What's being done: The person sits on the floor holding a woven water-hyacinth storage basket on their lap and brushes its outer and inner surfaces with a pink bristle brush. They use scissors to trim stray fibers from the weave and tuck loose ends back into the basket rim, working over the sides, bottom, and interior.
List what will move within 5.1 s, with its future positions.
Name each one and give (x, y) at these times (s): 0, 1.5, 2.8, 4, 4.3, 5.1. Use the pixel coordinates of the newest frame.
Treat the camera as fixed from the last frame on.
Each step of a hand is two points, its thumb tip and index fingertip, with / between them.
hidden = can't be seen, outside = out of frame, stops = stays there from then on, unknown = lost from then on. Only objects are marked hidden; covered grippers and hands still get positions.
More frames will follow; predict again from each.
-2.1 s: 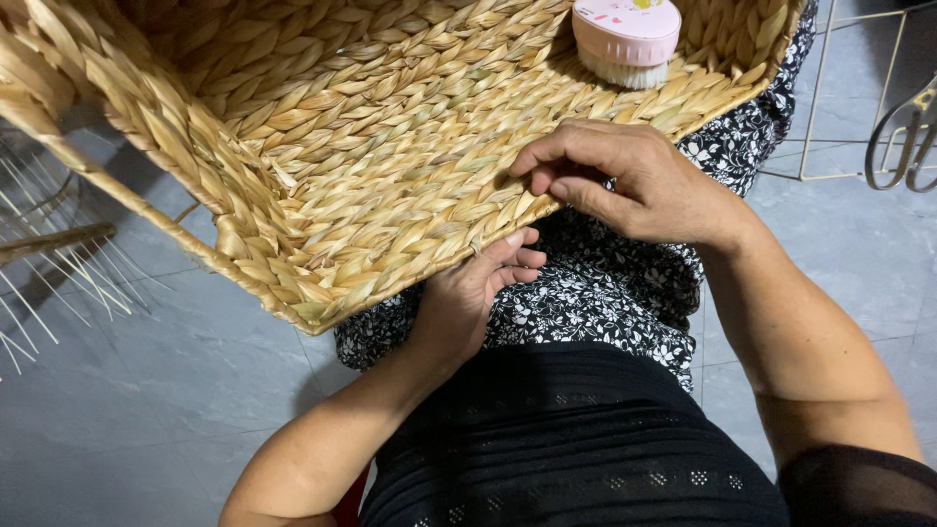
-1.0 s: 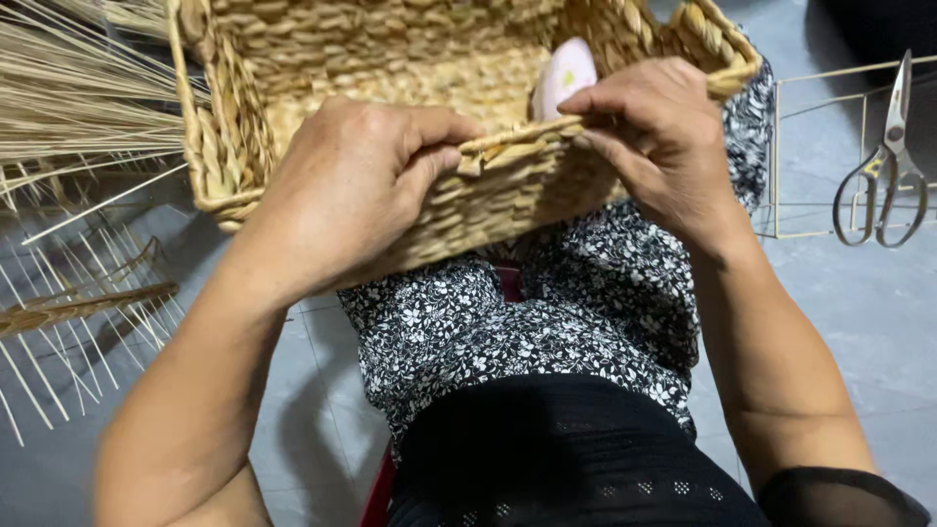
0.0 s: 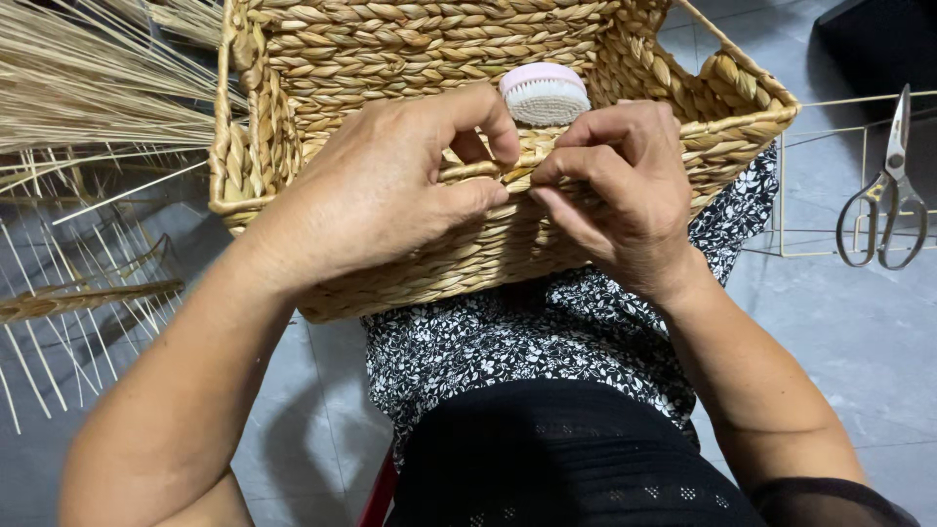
left hand: (491, 189)/(492, 152) (482, 183)/(486, 151) (497, 198)/(487, 181) (477, 185)/(493, 179) (475, 188)/(485, 179) (480, 199)/(491, 163)
right hand: (532, 189)/(551, 167) (537, 189)/(539, 173) (520, 201)/(541, 184) (512, 198)/(528, 172) (508, 197)/(516, 174) (656, 131)/(653, 117)

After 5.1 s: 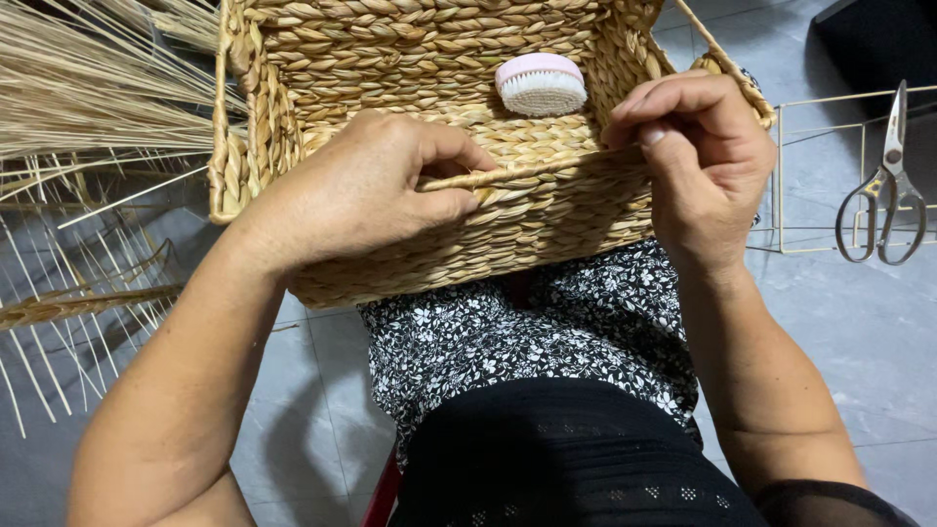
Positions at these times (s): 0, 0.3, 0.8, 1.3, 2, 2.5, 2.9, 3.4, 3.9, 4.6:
woven water-hyacinth basket: (476, 129) (475, 130) (476, 125) (471, 131) (459, 133) (457, 146) (437, 183) (445, 226) (491, 155) (457, 158)
pink bristle brush: (540, 83) (540, 83) (540, 83) (540, 83) (540, 83) (540, 83) (526, 70) (560, 76) (403, 63) (496, 53)
left hand: (478, 199)/(488, 163) (473, 194)/(466, 173) (478, 189)/(475, 169) (451, 141)/(473, 117) (260, 111)/(247, 45) (231, 170)/(195, 86) (256, 247)/(179, 168) (292, 323)/(215, 280) (296, 230)/(229, 165) (293, 223)/(235, 167)
right hand: (652, 128)/(648, 115) (637, 130)/(629, 123) (654, 133)/(644, 121) (745, 86)/(761, 46) (710, 182)/(716, 101) (626, 117)/(621, 56) (560, 84)/(567, 56) (574, 111)/(600, 67) (426, 103)/(441, 29) (487, 89)/(523, 26)

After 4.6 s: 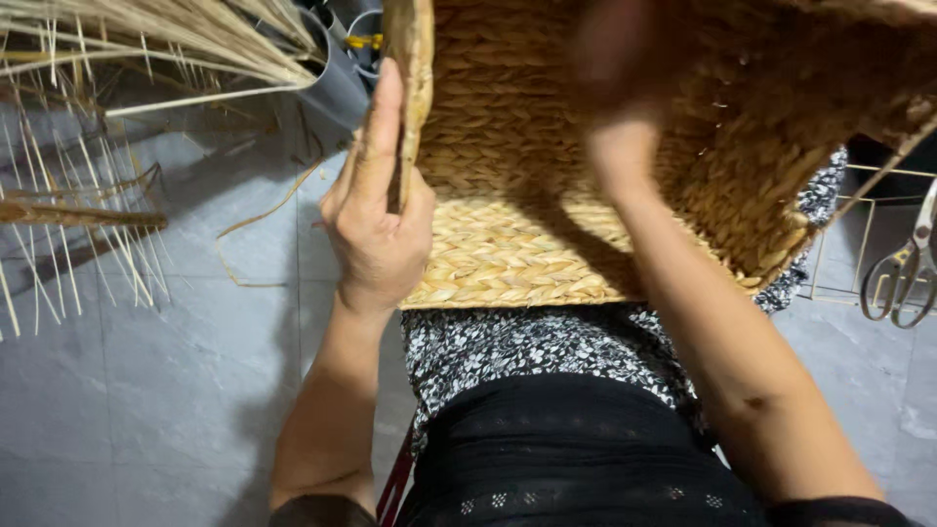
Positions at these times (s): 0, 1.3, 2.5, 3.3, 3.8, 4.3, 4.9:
woven water-hyacinth basket: (615, 132) (651, 119) (639, 109) (579, 104) (566, 99) (551, 106) (533, 110)
pink bristle brush: (615, 44) (610, 121) (669, 87) (654, 58) outside (644, 28) (673, 73)
left hand: (398, 163)/(383, 82) (410, 149)/(390, 41) (423, 147)/(399, 30) (427, 131)/(393, 18) (425, 131)/(389, 16) (441, 132)/(407, 37) (440, 133)/(399, 43)
right hand: (580, 80)/(635, 25) (589, 154)/(630, 148) (655, 82)/(691, 87) (641, 71)/(675, 33) (539, 53)/outside (619, 45)/(639, 16) (651, 98)/(693, 82)

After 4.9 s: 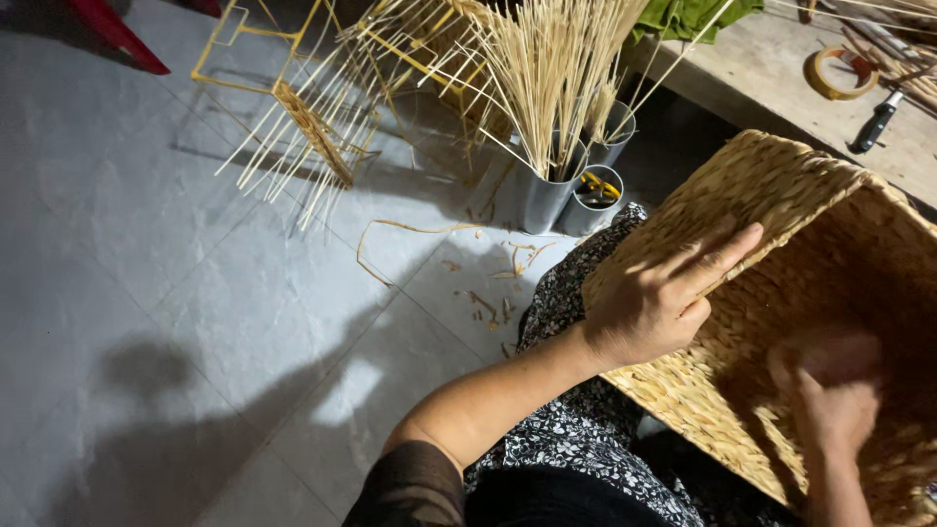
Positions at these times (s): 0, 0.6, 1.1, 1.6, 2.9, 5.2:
woven water-hyacinth basket: (798, 315) (798, 330) (797, 314) (828, 335) (862, 355) (928, 341)
pink bristle brush: (827, 356) (823, 376) (819, 393) hidden (848, 361) (766, 412)
left hand: (695, 284)/(748, 231) (700, 278)/(747, 227) (700, 290)/(751, 233) (693, 277)/(750, 223) (683, 288)/(747, 239) outside
right hand: (792, 362)/(834, 373) (661, 309)/(701, 282) (777, 386)/(856, 399) (664, 308)/(700, 283) (822, 360)/(857, 368) (735, 425)/(812, 396)

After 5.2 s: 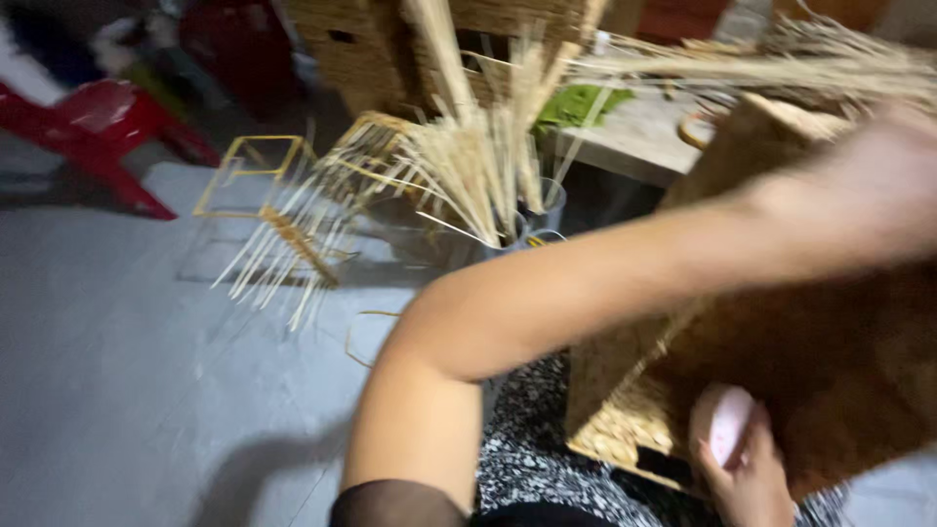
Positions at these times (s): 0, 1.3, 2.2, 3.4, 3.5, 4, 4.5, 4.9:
woven water-hyacinth basket: (776, 315) (813, 322) (839, 322) (834, 327) (836, 322) (832, 323) (822, 325) (816, 325)
pink bristle brush: (725, 426) (703, 421) (623, 397) (698, 420) (656, 408) (715, 433) (637, 391) (639, 391)
left hand: (922, 166)/outside (705, 223)/(793, 169) (732, 235)/(809, 162) (736, 233)/(813, 155) (738, 234)/(817, 154) (733, 226)/(811, 144) (731, 227)/(806, 142) (738, 230)/(815, 145)
right hand: (700, 444)/(761, 402) (680, 428)/(712, 438) (617, 414)/(647, 406) (684, 429)/(720, 418) (640, 422)/(672, 416) (688, 441)/(734, 420) (634, 409)/(661, 401) (630, 398)/(659, 382)

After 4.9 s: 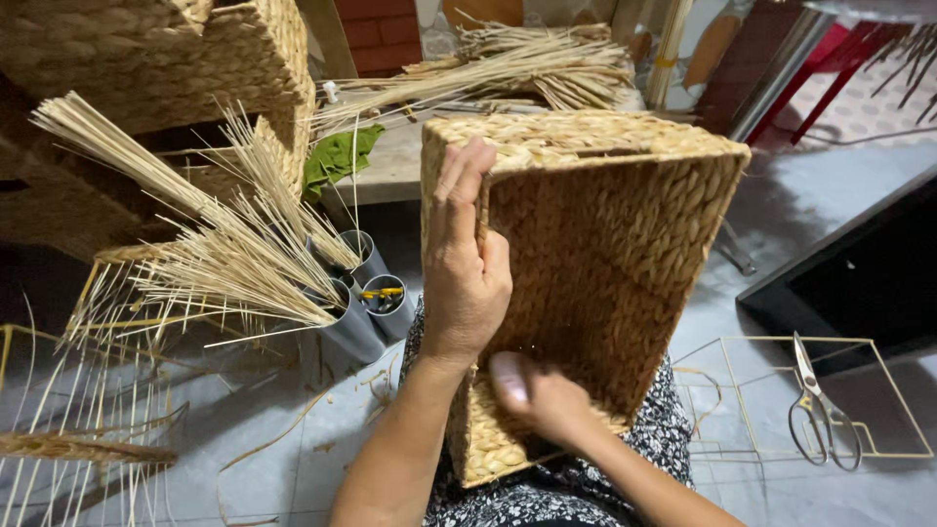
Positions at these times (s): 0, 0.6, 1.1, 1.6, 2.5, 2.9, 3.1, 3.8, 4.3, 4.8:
pink bristle brush: (509, 381) (549, 382) (580, 388) (489, 392) (571, 368) (476, 398) (530, 375) (543, 377) (470, 387) (533, 378)
left hand: (478, 233)/(482, 150) (482, 223)/(486, 153) (478, 219)/(485, 151) (470, 225)/(475, 152) (484, 214)/(488, 144) (472, 220)/(478, 149) (468, 226)/(474, 157) (470, 220)/(474, 152) stops
right hand: (505, 392)/(521, 363) (538, 404)/(558, 364) (565, 409)/(582, 365) (488, 420)/(509, 385) (557, 384)/(583, 352) (468, 418)/(481, 369) (528, 394)/(552, 372) (526, 407)/(557, 371) (463, 406)/(480, 365) (521, 402)/(547, 364)

